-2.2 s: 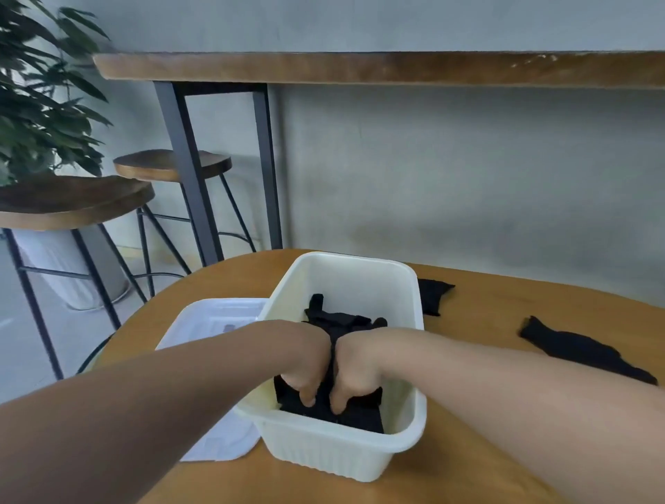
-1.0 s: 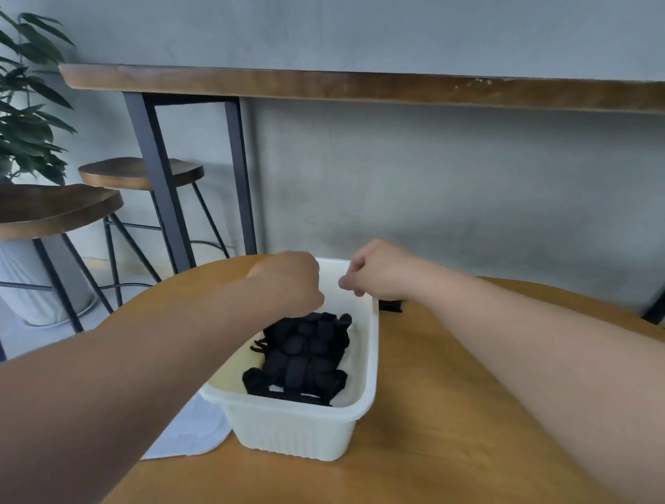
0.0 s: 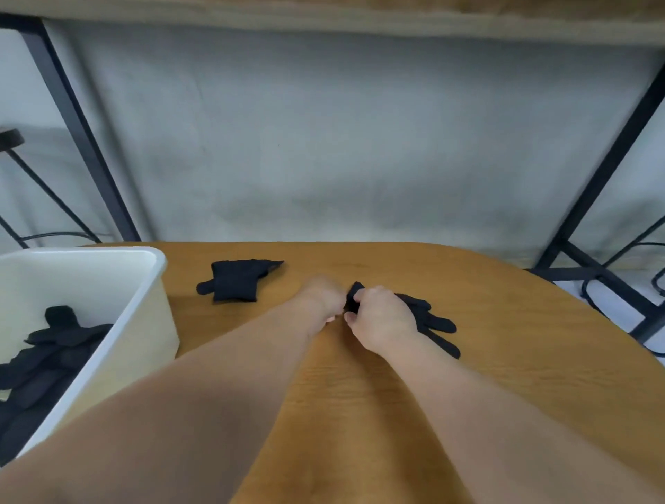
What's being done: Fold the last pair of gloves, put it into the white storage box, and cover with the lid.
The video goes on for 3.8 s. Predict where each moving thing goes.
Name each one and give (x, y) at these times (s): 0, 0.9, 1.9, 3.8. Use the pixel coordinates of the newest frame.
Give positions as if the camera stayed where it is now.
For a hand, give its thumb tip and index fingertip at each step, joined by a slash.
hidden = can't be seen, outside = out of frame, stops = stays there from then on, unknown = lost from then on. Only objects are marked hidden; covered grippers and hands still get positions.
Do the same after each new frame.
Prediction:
black knit glove: (407, 315) (349, 301) (315, 370) (309, 441)
left hand: (332, 298)/(341, 301) (342, 250)/(354, 255) (241, 317)/(256, 307) outside
right hand: (349, 308)/(357, 314) (381, 260)/(364, 267) (290, 322)/(281, 338) outside

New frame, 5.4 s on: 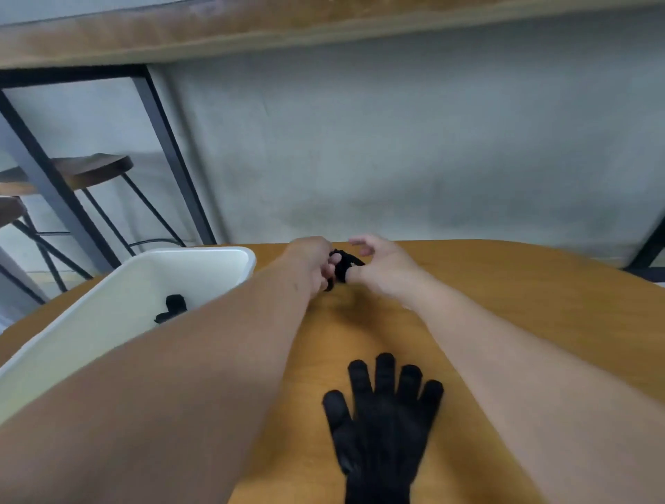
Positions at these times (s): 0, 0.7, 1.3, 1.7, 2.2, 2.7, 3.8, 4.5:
black knit glove: (343, 266) (401, 338) (358, 399) (367, 430) (368, 373) (364, 480) (367, 471) (377, 472)
left hand: (327, 254)/(334, 253) (387, 182)/(391, 243) (347, 292)/(376, 305) (350, 313)/(352, 314) (349, 361)/(368, 349) outside/(365, 493) (309, 412)/(305, 376) (333, 407)/(326, 395)
right hand: (345, 273)/(346, 246) (410, 232)/(402, 247) (393, 318)/(366, 263) (407, 317)/(400, 319) (400, 370)/(377, 362) outside/(359, 481) outside outside

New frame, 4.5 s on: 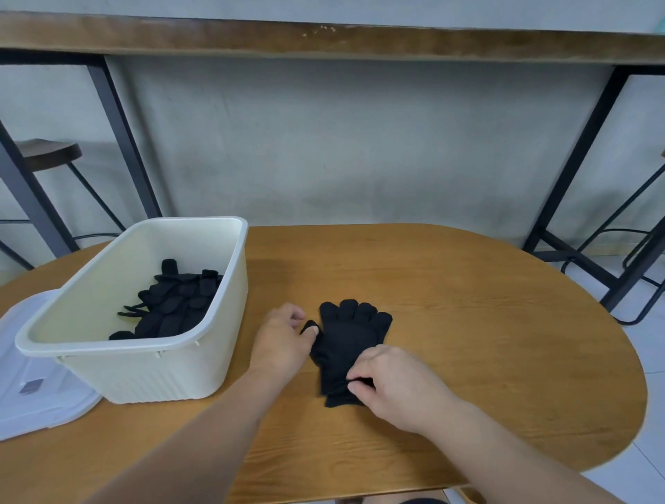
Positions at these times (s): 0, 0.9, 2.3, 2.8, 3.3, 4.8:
black knit glove: (348, 346) (351, 348) (357, 350) (361, 348) (355, 353) (357, 357)
left hand: (313, 324)/(307, 316) (347, 398)/(343, 359) (347, 306)/(350, 306) (361, 358)/(360, 332) (370, 406)/(360, 335) (353, 397)/(360, 385)
right hand: (347, 376)/(340, 378) (353, 390)/(344, 385) (355, 380)/(350, 393) (389, 306)/(382, 301) (365, 334)/(356, 335) (374, 407)/(358, 388)

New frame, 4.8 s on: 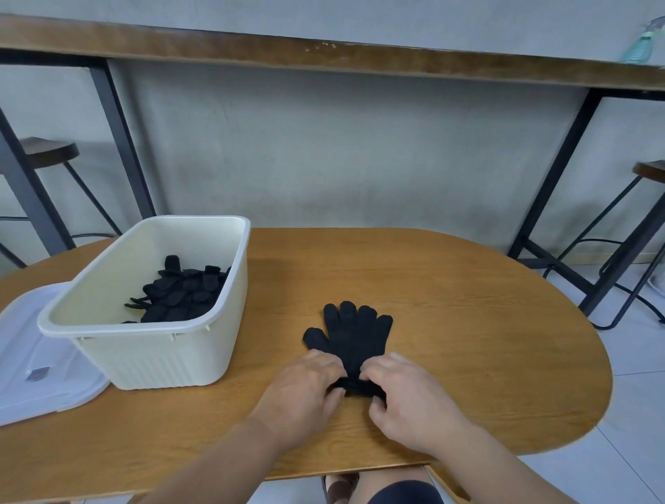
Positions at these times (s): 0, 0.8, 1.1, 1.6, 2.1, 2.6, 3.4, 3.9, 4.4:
left hand: (350, 382)/(356, 372) (344, 355)/(339, 351) (353, 361)/(358, 357) (344, 359)/(351, 352) (338, 351)/(337, 352) (350, 369)/(350, 343) (334, 334)/(331, 345) (334, 331)/(331, 334) (336, 332)/(341, 334)
right hand: (369, 391)/(354, 375) (363, 358)/(378, 359) (366, 362)/(353, 355) (363, 365)/(351, 365) (360, 352)/(364, 353) (363, 374)/(353, 342) (357, 334)/(358, 337) (356, 335)/(359, 342) (357, 333)/(356, 348)

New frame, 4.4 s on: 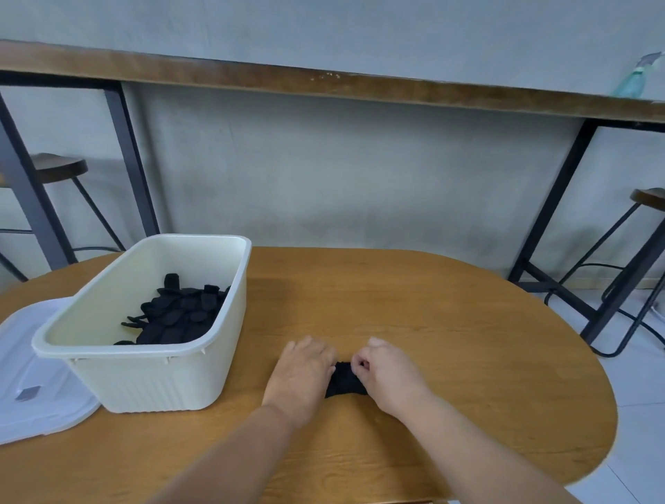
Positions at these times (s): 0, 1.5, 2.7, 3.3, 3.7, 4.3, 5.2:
black knit glove: (345, 379) (231, 189) (164, 366) (100, 273) hidden hidden hidden
black knit glove: (345, 378) (231, 188) (164, 366) (100, 273) hidden hidden hidden
white plastic box lid: (29, 374) (29, 374) (29, 374) (29, 374) (55, 369) (69, 378) (147, 298)
left hand: (334, 356)/(338, 358) (226, 221)/(227, 222) (129, 367)/(140, 380) (42, 207)/(40, 211) outside outside (27, 313)/(15, 326)
right hand: (354, 357)/(353, 373) (252, 220)/(263, 229) (182, 372)/(171, 367) (72, 199)/(103, 199) (38, 264)/(57, 278) (73, 275)/(82, 283) (179, 215)/(172, 214)

